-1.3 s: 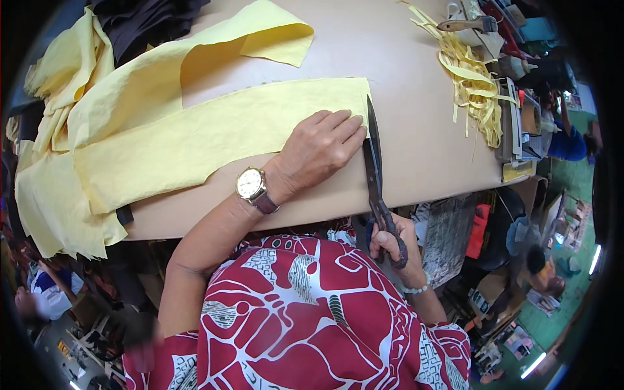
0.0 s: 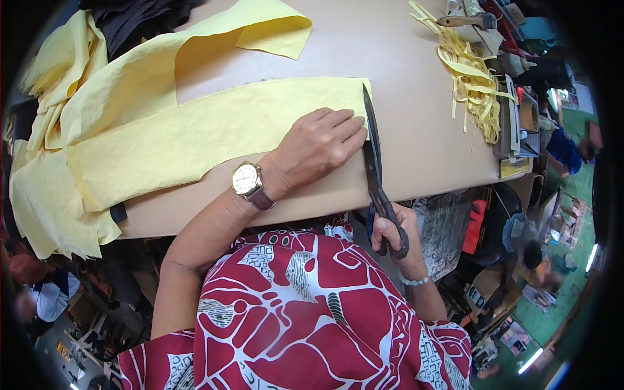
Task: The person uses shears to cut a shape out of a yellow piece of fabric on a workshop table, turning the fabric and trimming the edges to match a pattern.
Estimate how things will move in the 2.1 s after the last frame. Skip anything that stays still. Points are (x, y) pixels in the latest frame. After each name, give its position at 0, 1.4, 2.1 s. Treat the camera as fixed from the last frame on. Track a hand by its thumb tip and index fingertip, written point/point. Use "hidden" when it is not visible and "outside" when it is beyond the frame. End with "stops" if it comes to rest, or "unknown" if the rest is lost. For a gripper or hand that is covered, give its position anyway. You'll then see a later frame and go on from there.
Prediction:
black metal shears: (375, 180) (444, 55) (451, 67)
long shaped yellow fabric piece: (216, 132) (192, 141) (182, 147)
left hand: (348, 143)/(361, 130) (223, 135)/(207, 110) (82, 193)/(80, 190)
right hand: (371, 220)/(375, 227) (432, 82)/(444, 79) (297, 100)/(305, 94)

